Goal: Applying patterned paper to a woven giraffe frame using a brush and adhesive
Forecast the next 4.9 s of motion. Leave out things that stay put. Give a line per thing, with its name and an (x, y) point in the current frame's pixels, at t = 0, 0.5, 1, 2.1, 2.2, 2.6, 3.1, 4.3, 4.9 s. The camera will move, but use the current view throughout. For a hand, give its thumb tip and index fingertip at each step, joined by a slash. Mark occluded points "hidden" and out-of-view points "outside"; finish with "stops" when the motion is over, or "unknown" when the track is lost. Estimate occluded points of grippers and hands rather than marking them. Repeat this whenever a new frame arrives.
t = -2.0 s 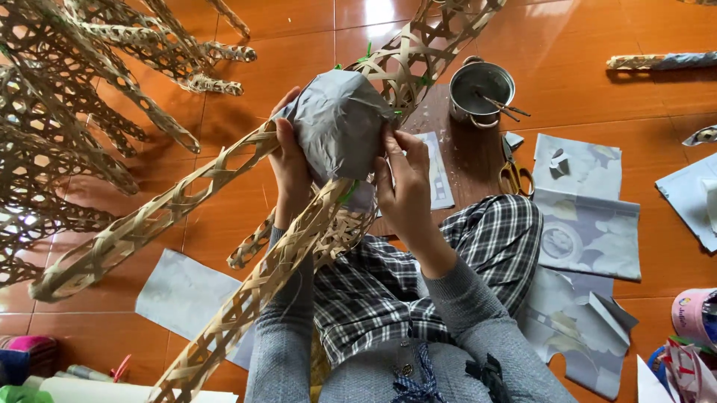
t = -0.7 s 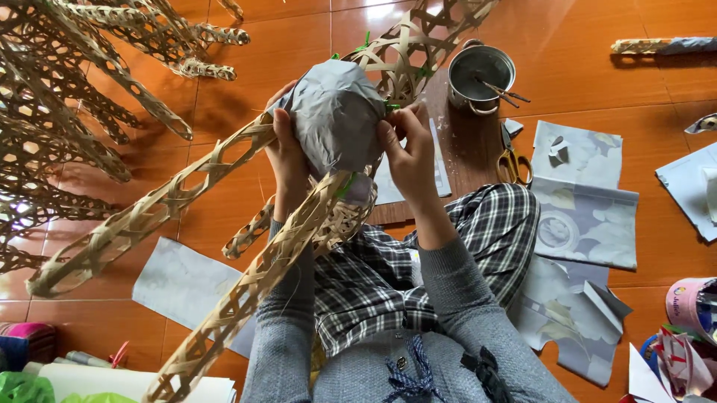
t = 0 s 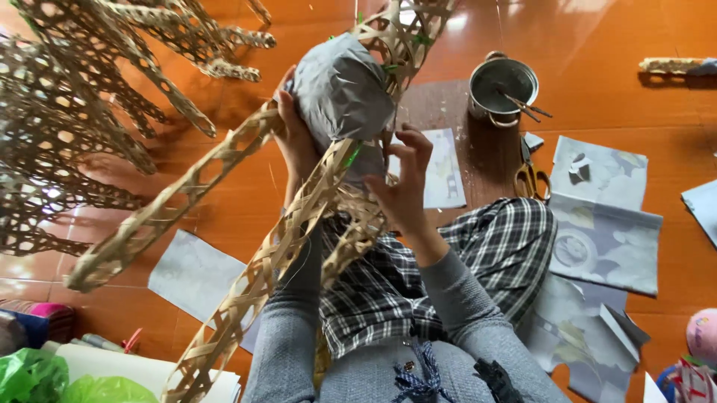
woven bamboo giraffe frame: (350, 151) (349, 156) (346, 145) (357, 120) (355, 105) (340, 67) (341, 76) stops
wooden-handled glue brush: (524, 106) (524, 106) (524, 106) (524, 106) (524, 106) (524, 106) (528, 104) (465, 163) (403, 182)
left hand: (281, 93)/(293, 72) (281, 102)/(301, 80) (261, 79)/(267, 70) (310, 120)/(302, 134) (313, 121)/(308, 139) (305, 136)/(305, 137) (394, 186)/(391, 181) (387, 190)/(384, 189) (396, 190)/(396, 194)
right hand: (369, 178)/(383, 153) (383, 140)/(417, 109) (393, 115)/(419, 73) (417, 203)/(407, 203) (398, 175)/(390, 177) (361, 136)/(368, 138) (494, 110)/(496, 106) (469, 186)/(471, 176) (411, 212)/(409, 191)

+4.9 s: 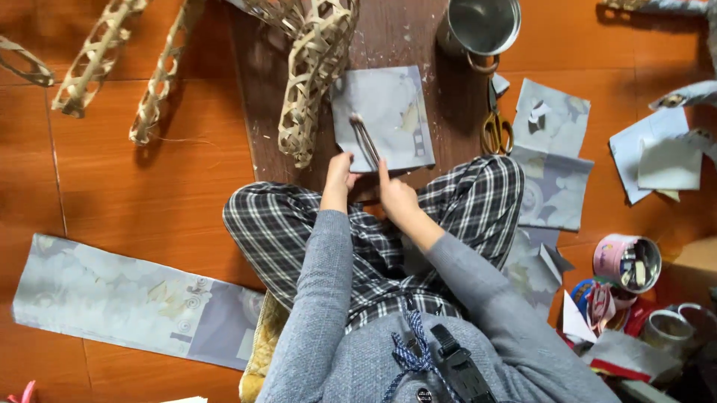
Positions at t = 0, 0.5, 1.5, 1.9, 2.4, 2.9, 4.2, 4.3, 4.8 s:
wooden-handled glue brush: (367, 143) (405, 155) (365, 118) (374, 176) (406, 103) (431, 167) (486, 47) stops
left hand: (356, 150)/(353, 152) (351, 155)/(351, 154) (353, 154)/(352, 154) (348, 153)/(351, 151) (347, 154)/(348, 153) (339, 160)/(338, 158) (347, 155)/(350, 158) stops
right hand: (386, 186)/(382, 161) (424, 198)/(420, 172) (392, 156)/(382, 132) (409, 217)/(394, 189) (429, 141)/(423, 120) (450, 200)/(449, 186) (441, 105)/(421, 88) (438, 108)/(421, 97) (375, 139)/(375, 124)

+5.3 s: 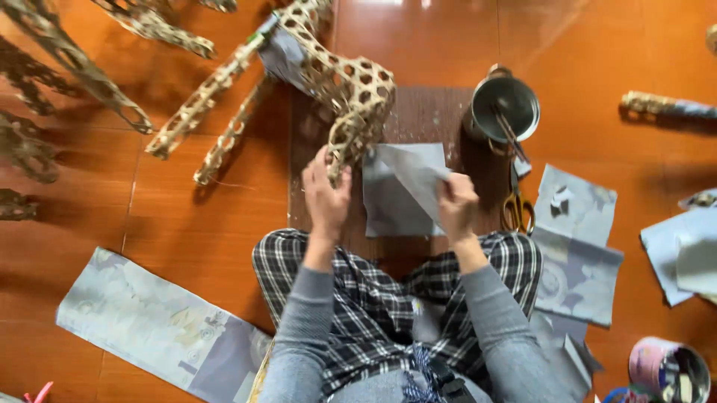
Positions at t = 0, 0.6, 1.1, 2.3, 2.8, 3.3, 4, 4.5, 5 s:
woven bamboo giraffe frame: (322, 76) (329, 109) (333, 126) (334, 122) (334, 124) (336, 123) (335, 125) stops
grey patterned paper square: (417, 179) (451, 272) (397, 245) (383, 196) (390, 180) (395, 172) (395, 181) stops
left hand: (348, 171)/(326, 147) (379, 186)/(380, 187) (329, 184)/(361, 202) (350, 177)/(349, 175) (407, 171)/(384, 147) (407, 172)/(391, 163) (403, 173)/(402, 171) stops
right hand: (440, 180)/(440, 178) (496, 318)/(485, 308) (401, 167)/(413, 173) (375, 170)/(426, 145) (414, 158)/(402, 161) (378, 193)/(403, 178) (438, 154)/(446, 149) (441, 173)/(434, 176) (407, 174)/(410, 174)

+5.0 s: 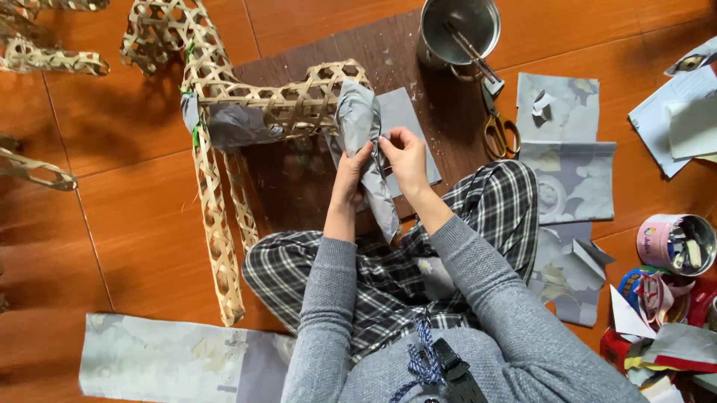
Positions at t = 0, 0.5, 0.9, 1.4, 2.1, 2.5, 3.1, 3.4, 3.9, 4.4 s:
wooden-handled glue brush: (474, 54) (474, 54) (474, 54) (474, 54) (466, 39) (457, 41) (465, 104) (404, 151) (361, 190) (413, 191)
grey patterned paper square: (367, 151) (364, 149) (360, 150) (365, 156) (413, 37) stops
left hand: (374, 136)/(366, 134) (364, 133)/(367, 139) (350, 147)/(325, 142) (211, 308)/(199, 295) (345, 174)/(336, 171) (362, 182)/(342, 178) (338, 178)/(334, 181) (350, 169)/(340, 175) (347, 176)/(345, 180) (349, 179)/(347, 179)
right hand: (375, 141)/(378, 138) (389, 108)/(394, 84) (376, 99)/(391, 73) (394, 224)/(391, 199) (466, 81)/(475, 44) (471, 59)/(469, 48) (484, 142)/(471, 134) (436, 186)/(423, 161) (394, 231)/(381, 202) (435, 229)/(433, 212)

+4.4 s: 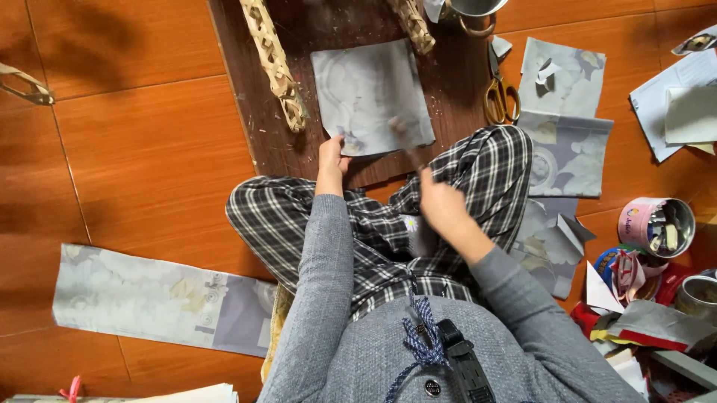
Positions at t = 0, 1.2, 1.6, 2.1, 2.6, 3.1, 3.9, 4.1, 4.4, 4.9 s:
woven bamboo giraffe frame: (273, 56) (273, 56) (273, 56) (273, 56) (273, 56) (273, 56) (287, 12) (294, 37) (263, 17) (270, 15)
wooden-handled glue brush: (410, 148) (357, 111) (429, 160) (399, 58) (481, 11) (487, 22) stops
grey patterned paper square: (432, 9) (432, 9) (432, 9) (432, 9) (432, 9) (432, 9) outside (421, 6) (402, 1) (413, 2)
grey patterned paper square: (372, 98) (372, 98) (372, 98) (372, 98) (372, 98) (360, 129) (414, 239) (372, 215) (291, 153) (292, 118)
left hand: (345, 135)/(343, 137) (344, 135)/(339, 138) (344, 138)/(339, 141) (347, 134)/(342, 135) (348, 144)/(353, 142) (336, 127)/(336, 144) (362, 137)/(341, 128) (358, 198)/(354, 163) (198, 121)/(188, 99) (252, 80)/(233, 55)
right hand: (428, 191)/(428, 174) (389, 158)/(378, 130) (451, 198)/(455, 193) (421, 101)/(422, 77) (493, 31)/(510, 38) (388, 116)/(379, 112) (442, 178)/(433, 176) (347, 136)/(351, 133) (248, 80)/(264, 78) (232, 50)/(227, 40)

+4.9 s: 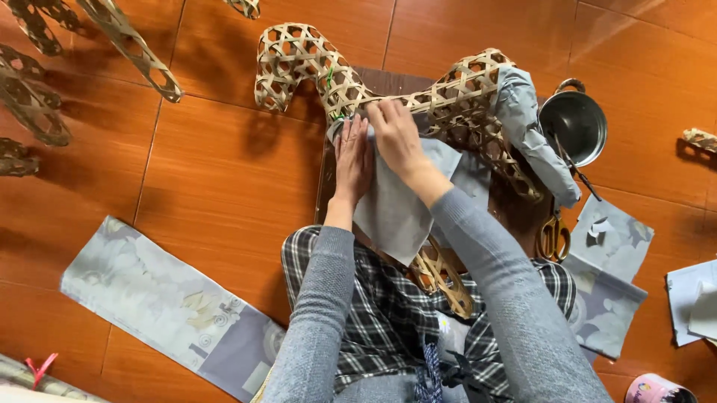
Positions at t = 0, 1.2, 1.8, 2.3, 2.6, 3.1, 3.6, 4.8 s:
grey patterned paper square: (533, 139) (536, 140) (531, 143) (552, 137) (558, 140) (567, 182) (553, 189) (625, 235)
grey patterned paper square: (403, 196) (384, 191) (372, 183) (373, 184) (377, 179) (375, 173) (370, 169) (391, 150)
left hand: (371, 145)/(366, 121) (376, 147)/(354, 129) (369, 140)/(344, 120) (371, 141)/(347, 123) (373, 144)/(345, 127) (376, 196)/(379, 189) (356, 189)/(343, 175) (400, 216)/(416, 215)
right hand: (369, 119)/(370, 110) (363, 173)/(375, 160) (436, 166)/(419, 194) (402, 173)/(381, 170) (410, 165)/(389, 163) (368, 188)/(359, 166) (384, 219)/(396, 191) (459, 232)/(429, 203)

